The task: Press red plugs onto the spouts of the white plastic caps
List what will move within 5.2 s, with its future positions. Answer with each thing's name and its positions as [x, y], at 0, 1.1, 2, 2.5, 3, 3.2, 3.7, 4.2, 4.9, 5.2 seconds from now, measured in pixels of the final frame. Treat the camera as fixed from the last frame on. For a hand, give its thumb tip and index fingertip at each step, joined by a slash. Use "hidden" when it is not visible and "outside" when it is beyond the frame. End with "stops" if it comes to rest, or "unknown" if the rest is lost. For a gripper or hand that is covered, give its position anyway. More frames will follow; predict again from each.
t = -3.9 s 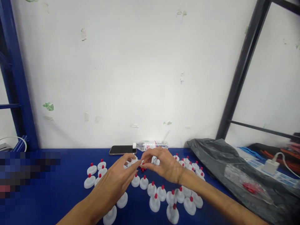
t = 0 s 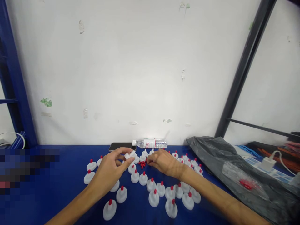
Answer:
white plastic spout cap: [128, 156] [136, 165] [162, 154] hidden hidden hidden hidden hidden hidden hidden
white plastic spout cap: [123, 166] [123, 166] [123, 166] [124, 168] [125, 164] [130, 162] [132, 163] [133, 160] [135, 159] [136, 162]
left hand: [135, 157]/[133, 152] [143, 167]/[143, 159] [124, 164]/[124, 162] [124, 170]/[124, 168] [125, 167]/[127, 161] [130, 166]/[133, 156] [135, 164]/[138, 155] [137, 163]/[139, 152] [140, 160]/[136, 151] [143, 168]/[139, 157]
right hand: [150, 163]/[147, 163] [136, 172]/[136, 172] [158, 151]/[158, 151] [150, 159]/[148, 157] [147, 167]/[146, 168] [144, 161]/[144, 162] [143, 156]/[142, 158] [143, 154]/[142, 156] [139, 164]/[137, 161] [137, 171]/[135, 171]

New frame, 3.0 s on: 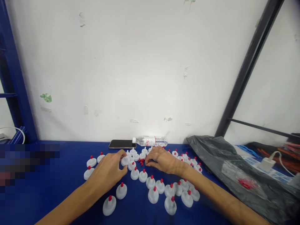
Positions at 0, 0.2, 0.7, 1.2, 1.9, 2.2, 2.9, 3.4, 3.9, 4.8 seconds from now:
white plastic spout cap: [125, 161] [130, 160] [132, 160] [134, 158] [135, 156] [136, 159] [139, 136] [136, 140] [157, 138] [166, 144]
left hand: [125, 164]/[127, 158] [130, 163]/[134, 154] [136, 162]/[138, 152] [138, 160]/[139, 150] [140, 158]/[137, 149] [143, 165]/[140, 154] [142, 134]/[139, 131] [137, 137]/[137, 136] [127, 149]/[130, 147] [123, 156]/[126, 150]
right hand: [147, 164]/[146, 165] [145, 159]/[144, 159] [143, 154]/[142, 155] [143, 152]/[142, 153] [139, 161]/[137, 158] [137, 168]/[135, 168] [139, 136]/[135, 137] [135, 140]/[130, 141] [155, 138]/[156, 136] [165, 144]/[164, 141]

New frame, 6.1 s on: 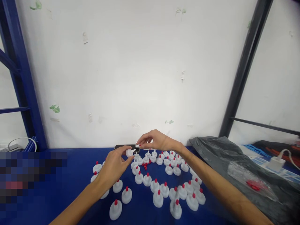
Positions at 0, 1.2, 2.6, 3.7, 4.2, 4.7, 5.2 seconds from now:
white plastic spout cap: hidden hidden [123, 155] [124, 151] [129, 152] stops
left hand: [134, 154]/[133, 148] [134, 147]/[137, 148] [120, 152]/[122, 153] [124, 143]/[128, 149] [136, 154]/[132, 150] [137, 152]/[134, 148] [135, 150]/[133, 145]
right hand: [141, 149]/[137, 147] [135, 152]/[133, 150] [133, 160]/[131, 159] [149, 169]/[146, 170] [148, 167]/[148, 168] [138, 154]/[137, 151] [136, 151]/[135, 149]

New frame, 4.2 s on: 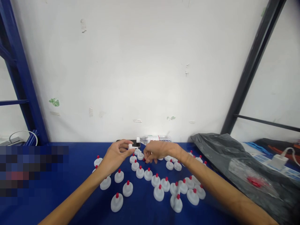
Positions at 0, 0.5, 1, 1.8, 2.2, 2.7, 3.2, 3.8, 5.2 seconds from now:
white plastic spout cap: [130, 147] [132, 146] [131, 145] [133, 146] [132, 148] [140, 144] [146, 142] [149, 137] hidden
white plastic spout cap: hidden hidden hidden hidden hidden [128, 151] [137, 150] [141, 155] [138, 151]
left hand: [137, 149]/[133, 144] [138, 147]/[135, 143] [137, 144]/[134, 140] [138, 144]/[139, 142] [138, 146]/[138, 144] [133, 141]/[131, 145] [138, 145]/[139, 148] [143, 151]/[144, 152] [139, 153]/[140, 147]
right hand: [149, 162]/[149, 163] [140, 149]/[138, 146] [137, 146]/[137, 144] [135, 147]/[132, 147] [133, 150]/[131, 150] [139, 151]/[139, 149] [147, 138]/[147, 139] [151, 134]/[150, 135] [155, 158]/[152, 158]

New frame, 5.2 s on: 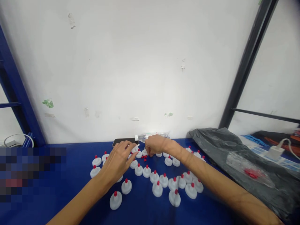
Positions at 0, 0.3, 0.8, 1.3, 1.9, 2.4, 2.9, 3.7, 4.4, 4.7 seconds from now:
white plastic spout cap: [135, 149] [134, 148] [132, 145] [131, 145] [130, 147] hidden hidden [171, 126] hidden hidden
white plastic spout cap: hidden hidden hidden hidden hidden hidden hidden [147, 150] [145, 133] [142, 136]
left hand: [136, 152]/[138, 146] [136, 150]/[136, 139] [139, 145]/[136, 138] [138, 143]/[135, 138] [134, 144]/[134, 142] [129, 144]/[127, 145] [129, 144]/[130, 146] [154, 146]/[153, 142] [151, 133]/[147, 138] [145, 137]/[143, 136]
right hand: [153, 155]/[150, 156] [146, 147]/[144, 147] [135, 140]/[134, 139] [133, 142]/[132, 141] [132, 149]/[130, 148] [144, 150]/[144, 147] [145, 149]/[146, 148] [172, 122]/[172, 124] [150, 129]/[148, 130] [153, 149]/[153, 149]

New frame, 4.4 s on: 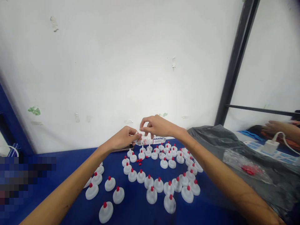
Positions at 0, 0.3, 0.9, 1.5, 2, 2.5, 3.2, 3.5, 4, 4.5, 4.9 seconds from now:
white plastic spout cap: [138, 136] [136, 139] [135, 143] [135, 133] [135, 129] [137, 131] [135, 132] [135, 133] [136, 130] [137, 130] [142, 143]
left hand: [144, 135]/[140, 141] [138, 140]/[137, 139] [138, 145]/[138, 140] [143, 136]/[142, 132] [144, 130]/[143, 130] [143, 129]/[144, 130] [141, 128]/[141, 131] [142, 124]/[142, 132] [140, 121]/[144, 125] [141, 122]/[141, 126] [145, 141]/[144, 145]
right hand: [142, 131]/[141, 133] [147, 152]/[147, 152] [149, 155]/[148, 157] [138, 128]/[137, 129] [140, 124]/[139, 124] [139, 126]/[138, 127] [133, 130]/[134, 130] [134, 131]/[134, 129] [135, 128]/[136, 129] [134, 128]/[138, 127] [139, 146]/[140, 145]

